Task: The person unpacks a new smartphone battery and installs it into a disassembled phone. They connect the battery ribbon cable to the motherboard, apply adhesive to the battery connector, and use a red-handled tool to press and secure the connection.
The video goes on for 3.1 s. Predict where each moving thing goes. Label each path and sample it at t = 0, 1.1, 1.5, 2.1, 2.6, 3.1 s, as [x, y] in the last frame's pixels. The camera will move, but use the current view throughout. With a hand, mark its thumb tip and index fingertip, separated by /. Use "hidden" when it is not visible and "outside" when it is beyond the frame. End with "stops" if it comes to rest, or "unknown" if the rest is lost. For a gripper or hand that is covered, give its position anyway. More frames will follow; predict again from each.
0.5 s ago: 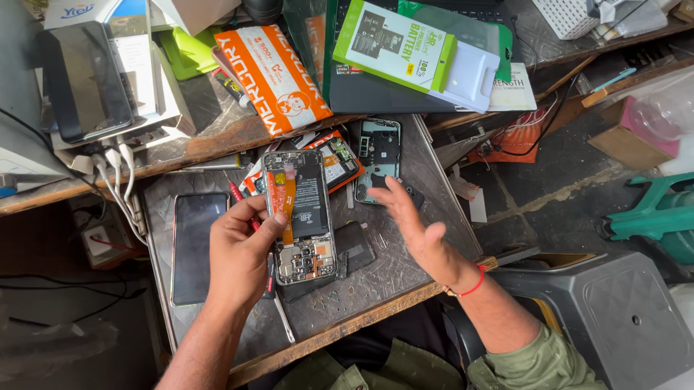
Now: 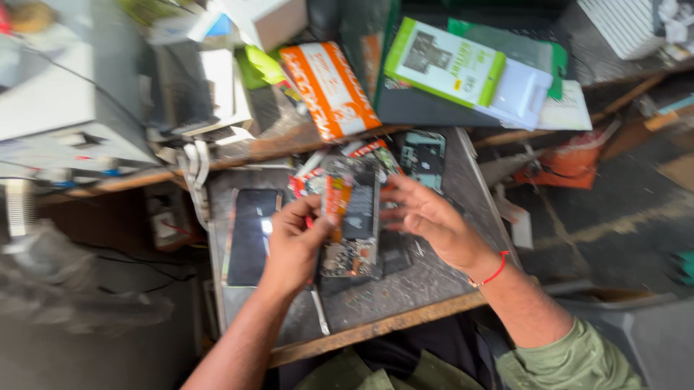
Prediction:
opened smartphone with battery and orange ribbon cable: [350, 220] [359, 206] [343, 261] [351, 238] [365, 241] [374, 253]
red-handled screwdriver: [307, 218] [288, 224] [288, 215] [276, 225] [305, 234] [288, 224]
left hand: [336, 218]/[338, 210] [315, 222]/[307, 207] [312, 222]/[301, 208] [303, 208]/[304, 205] [337, 225]/[327, 205] [330, 229]/[320, 216]
right hand: [412, 219]/[390, 180] [436, 176]/[371, 179] [373, 221]/[337, 227] [362, 221]/[346, 225] [361, 220]/[344, 213] [367, 218]/[343, 216]

